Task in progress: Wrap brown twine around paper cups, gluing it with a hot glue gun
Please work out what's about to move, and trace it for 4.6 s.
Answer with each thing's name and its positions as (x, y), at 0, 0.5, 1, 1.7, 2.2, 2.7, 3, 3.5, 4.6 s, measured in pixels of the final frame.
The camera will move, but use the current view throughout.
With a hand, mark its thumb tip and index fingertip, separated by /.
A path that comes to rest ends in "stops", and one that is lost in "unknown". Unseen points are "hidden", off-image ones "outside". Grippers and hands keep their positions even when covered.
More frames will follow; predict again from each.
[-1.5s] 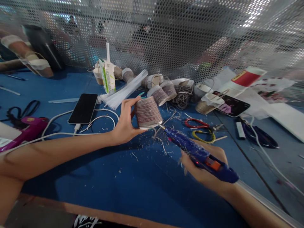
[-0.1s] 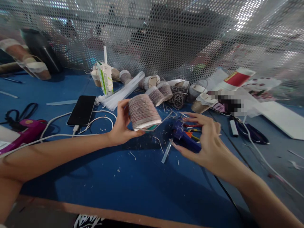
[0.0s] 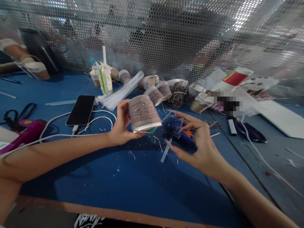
twine-wrapped paper cup: (144, 114) (148, 121) (150, 125) (148, 123) (148, 123) (148, 122) (147, 120) (149, 122) (151, 120)
strand of brown twine: (166, 118) (164, 134) (165, 137) (161, 132) (159, 136) (164, 133) (167, 119) stops
left hand: (145, 138)/(134, 103) (148, 134)/(145, 107) (146, 139)/(149, 111) (144, 135)/(148, 110) (145, 135)/(148, 110) (146, 138)/(144, 107) (146, 139)/(143, 106) (146, 127)/(144, 108) (147, 141)/(147, 106)
right hand: (169, 142)/(180, 130) (174, 140)/(187, 145) (175, 135)/(184, 142) (185, 153)/(179, 150) (181, 156)/(177, 159) (198, 138)/(189, 150) (189, 127)/(193, 128) (173, 145)/(181, 146) (166, 145)/(185, 130)

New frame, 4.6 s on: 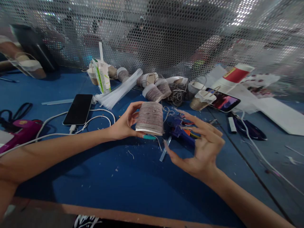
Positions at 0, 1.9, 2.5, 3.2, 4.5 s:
twine-wrapped paper cup: (150, 118) (147, 112) (146, 112) (126, 94) (120, 93)
strand of brown twine: (166, 117) (161, 123) (162, 116) (150, 134) (150, 134)
left hand: (146, 140)/(146, 105) (147, 129)/(137, 104) (146, 129)/(136, 104) (132, 110)/(113, 91) (128, 105)/(112, 89)
right hand: (165, 144)/(185, 128) (175, 142)/(181, 146) (172, 144)/(175, 145) (185, 139)/(183, 134) (170, 135)/(182, 127)

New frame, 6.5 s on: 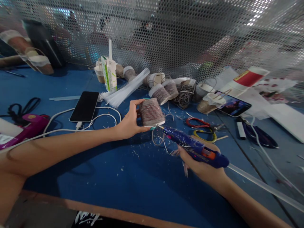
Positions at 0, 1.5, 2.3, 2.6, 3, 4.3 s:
twine-wrapped paper cup: (152, 113) (151, 111) (153, 111) (155, 115) (157, 121) (154, 118)
blue hot glue gun: (196, 146) (201, 139) (194, 134) (192, 133) stops
strand of brown twine: (158, 137) (158, 137) (158, 137) (159, 135) (171, 140) (164, 137)
left hand: (152, 128)/(144, 103) (151, 126)/(142, 102) (152, 129)/(142, 101) (153, 135)/(145, 104) (154, 138)/(151, 109) (150, 132)/(150, 105)
right hand: (178, 144)/(180, 154) (185, 142)/(194, 149) (181, 142)/(194, 135) (163, 152)/(173, 149) (186, 144)/(201, 154) (191, 155)/(191, 158)

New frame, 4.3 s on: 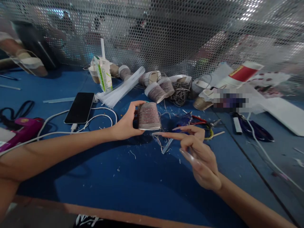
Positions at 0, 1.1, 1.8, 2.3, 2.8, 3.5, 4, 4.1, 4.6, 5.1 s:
twine-wrapped paper cup: (150, 117) (149, 117) (150, 117) (150, 118) (150, 115) (148, 126) (146, 111) (143, 106) (137, 100) (140, 102)
blue hot glue gun: (183, 127) (183, 127) (183, 127) (183, 127) (183, 127) (183, 127) (183, 127) (183, 127) (186, 132) (197, 120)
left hand: (146, 130)/(145, 104) (148, 132)/(146, 105) (147, 132)/(145, 105) (147, 133)/(144, 105) (146, 132)/(143, 104) (149, 143)/(155, 107) (149, 129)/(142, 97) (145, 127)/(134, 94) (142, 115)/(127, 91) (147, 118)/(130, 97)
right hand: (186, 152)/(186, 155) (178, 149)/(177, 155) (199, 130)/(188, 134) (175, 157)/(175, 154) (184, 148)/(187, 149) (163, 146)/(160, 130) (182, 132)/(195, 123) (185, 128)/(205, 121) (183, 138)/(196, 133) (191, 123)/(194, 126)

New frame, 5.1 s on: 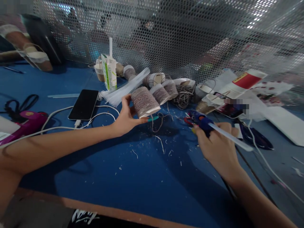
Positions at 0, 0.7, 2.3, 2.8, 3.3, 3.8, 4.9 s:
twine-wrapped paper cup: (145, 103) (149, 111) (149, 108) (149, 106) (147, 105) (152, 112) (150, 112)
blue hot glue gun: (202, 124) (196, 147) (192, 137) (190, 136) (182, 133) stops
strand of brown twine: (156, 127) (156, 127) (156, 127) (156, 127) (157, 122) (166, 123) (161, 130)
left hand: (151, 118)/(135, 97) (151, 126)/(143, 102) (150, 124)/(140, 99) (151, 121)/(139, 98) (150, 119)/(138, 97) (152, 128)/(145, 104) (149, 127)/(144, 102)
right hand: (194, 127)/(197, 130) (175, 148)/(176, 151) (176, 139)/(182, 143) (181, 141)/(196, 131) (164, 126)/(173, 129) (172, 119)/(185, 124) (176, 141)/(177, 144)

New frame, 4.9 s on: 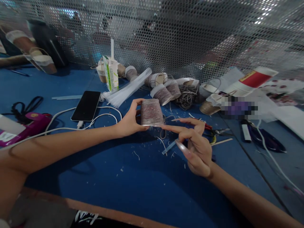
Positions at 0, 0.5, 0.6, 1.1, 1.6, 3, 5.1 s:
right hand: (179, 143)/(180, 146) (191, 134)/(184, 143) (195, 130)/(189, 142) (173, 144)/(174, 146) (164, 145)/(170, 145) (163, 138)/(188, 110) outside/(299, 88)

